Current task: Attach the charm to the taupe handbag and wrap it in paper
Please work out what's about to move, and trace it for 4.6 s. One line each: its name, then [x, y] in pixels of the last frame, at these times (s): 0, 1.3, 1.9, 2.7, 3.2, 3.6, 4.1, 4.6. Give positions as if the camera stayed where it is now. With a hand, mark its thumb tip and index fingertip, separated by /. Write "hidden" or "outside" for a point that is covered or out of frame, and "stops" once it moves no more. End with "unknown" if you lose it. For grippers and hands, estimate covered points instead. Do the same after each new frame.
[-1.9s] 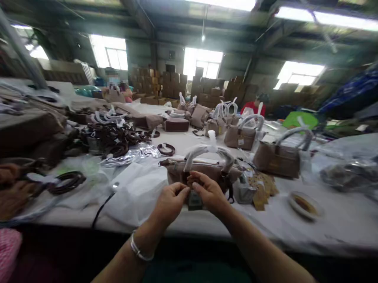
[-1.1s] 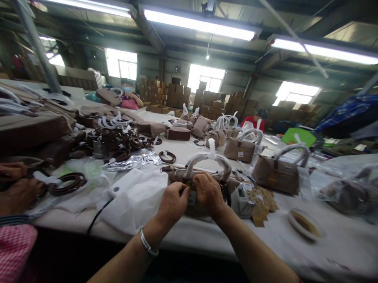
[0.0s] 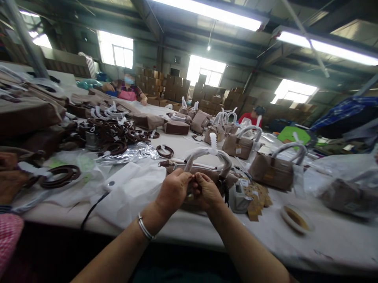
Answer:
taupe handbag with wrapped handles: [200, 173] [200, 173] [211, 179] [234, 183] [232, 178] stops
leopard-print charm with dark cords: [224, 191] [224, 191] [231, 191] [242, 202] [244, 198] [242, 200] [242, 199] [241, 196]
brown hang tag with white label: [190, 194] hidden [178, 191] stops
left hand: [189, 177]/[194, 179] [191, 177]/[192, 179] [223, 194]/[223, 185] [240, 195]/[234, 193] [234, 193]/[229, 197] [236, 193]/[231, 196] [234, 192]/[229, 195] [233, 193]/[227, 194]
right hand: [196, 174]/[196, 177] [194, 172]/[192, 176] [235, 181]/[231, 182] [239, 190]/[233, 194] [228, 195]/[227, 204] [224, 197]/[222, 201] [232, 198]/[226, 194] [246, 193]/[240, 189]

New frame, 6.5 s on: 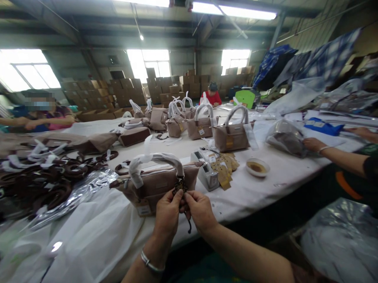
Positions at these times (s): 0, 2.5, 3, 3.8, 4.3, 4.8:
white wrapping paper sheet: hidden outside [206, 208] [208, 212] [202, 223] [196, 217]
left hand: [183, 191]/[185, 192] [180, 184]/[180, 183] [180, 192]/[178, 190] stops
right hand: [184, 191]/[182, 198] outside/[365, 194] [204, 193]/[204, 187] [204, 211]/[208, 193] [201, 213]/[199, 203] [186, 197]/[187, 190]

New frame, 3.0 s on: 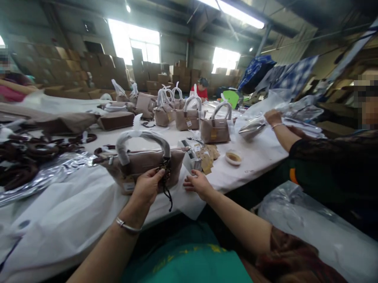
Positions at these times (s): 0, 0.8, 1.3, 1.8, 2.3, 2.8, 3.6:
white wrapping paper sheet: [189, 189] [191, 192] [185, 198] [181, 191] [179, 189] [183, 188] [181, 185]
right hand: [188, 176]/[189, 171] [187, 191]/[192, 177] [185, 190]/[184, 183] [174, 173]/[174, 170] [180, 171]/[179, 169] [184, 171]/[185, 168] [184, 171]/[180, 169]

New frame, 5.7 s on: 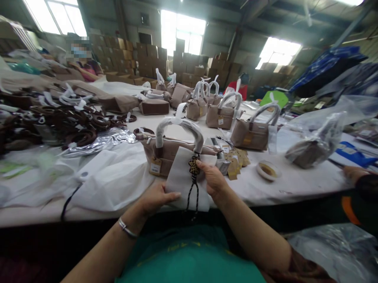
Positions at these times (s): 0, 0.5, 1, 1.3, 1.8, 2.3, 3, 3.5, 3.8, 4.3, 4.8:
leopard-print charm with dark cords: [194, 168] [192, 169] [195, 174] [195, 175] [196, 176] [194, 182] [190, 193] stops
white wrapping paper sheet: [188, 180] [185, 183] [193, 189] [194, 189] [196, 187] [194, 188] [191, 186] stops
left hand: [182, 195]/[184, 191] [161, 174]/[177, 179] unknown
right hand: [196, 162]/[195, 159] [195, 162]/[194, 161] [196, 163]/[195, 161] [195, 163]/[195, 161] [200, 167]/[202, 166] [199, 169]/[192, 166] [211, 173]/[205, 167] [244, 158]/[241, 161] [223, 154]/[222, 160] [224, 167]/[225, 171] [219, 174]/[218, 177]

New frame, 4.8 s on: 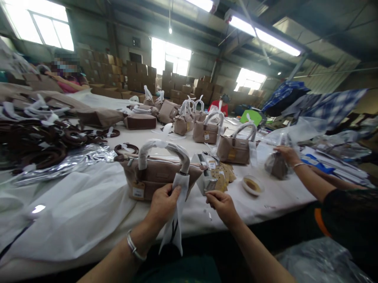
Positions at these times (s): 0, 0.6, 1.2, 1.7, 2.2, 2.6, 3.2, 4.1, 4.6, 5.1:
small piece of clear tape: [207, 193] [180, 185] [180, 184] [181, 186] hidden hidden hidden hidden hidden hidden
small piece of clear tape: hidden hidden hidden hidden hidden hidden hidden hidden [213, 188] [204, 198]
left hand: [181, 186]/[182, 191] [180, 187]/[182, 192] [180, 188]/[182, 193] [180, 188]/[182, 192] [181, 185]/[182, 189] [179, 214]/[179, 220] [178, 220]/[181, 219] [175, 218]/[175, 219] [174, 217]/[175, 221] unknown
right hand: [207, 194]/[206, 198] [181, 184]/[180, 189] [179, 181]/[182, 189] [182, 183]/[189, 192] [184, 185]/[186, 196] [181, 186]/[185, 196] [172, 211]/[170, 215] unknown

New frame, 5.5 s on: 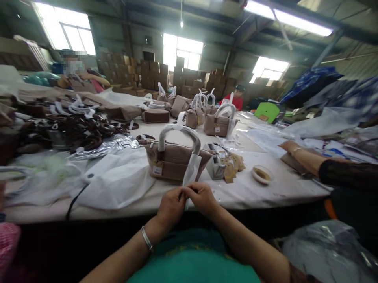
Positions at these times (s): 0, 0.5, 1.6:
right hand: [184, 189]/[183, 195] [182, 183]/[188, 194] [191, 191]/[191, 192]

